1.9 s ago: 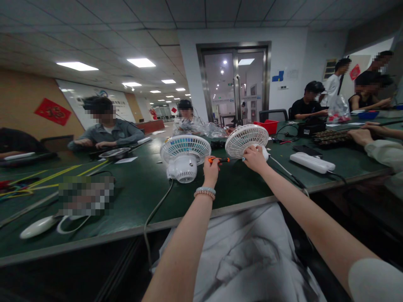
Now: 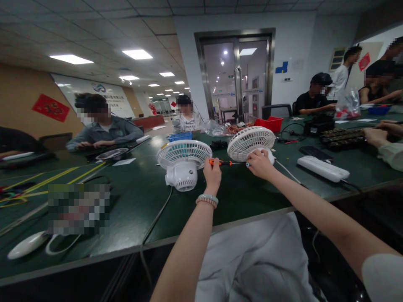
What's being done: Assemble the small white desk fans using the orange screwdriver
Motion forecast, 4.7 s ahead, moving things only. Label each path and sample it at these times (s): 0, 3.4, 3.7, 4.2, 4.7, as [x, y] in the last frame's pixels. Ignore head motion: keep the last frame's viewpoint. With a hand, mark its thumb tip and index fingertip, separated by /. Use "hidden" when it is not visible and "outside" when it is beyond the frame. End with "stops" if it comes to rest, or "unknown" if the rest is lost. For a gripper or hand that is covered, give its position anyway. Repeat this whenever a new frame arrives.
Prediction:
orange and black screwdriver: [224, 163] [227, 163] [226, 164] [221, 159] [233, 169]
left hand: [217, 160]/[217, 162] [218, 160]/[219, 162] [217, 161]/[218, 161] [216, 161]/[214, 160] [237, 179]/[231, 170]

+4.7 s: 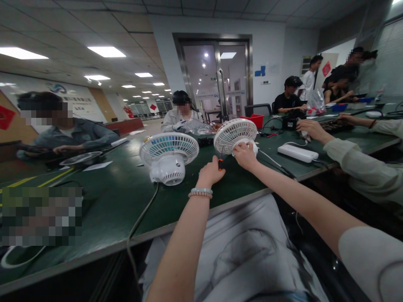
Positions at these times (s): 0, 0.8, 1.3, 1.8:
orange and black screwdriver: [220, 163] [214, 168] [212, 172] [212, 172]
left hand: [223, 171]/[218, 163] [215, 168]/[209, 170] unknown
right hand: [236, 154]/[234, 155] [254, 145]/[258, 147] [251, 146]/[252, 151] [253, 142]/[246, 145]

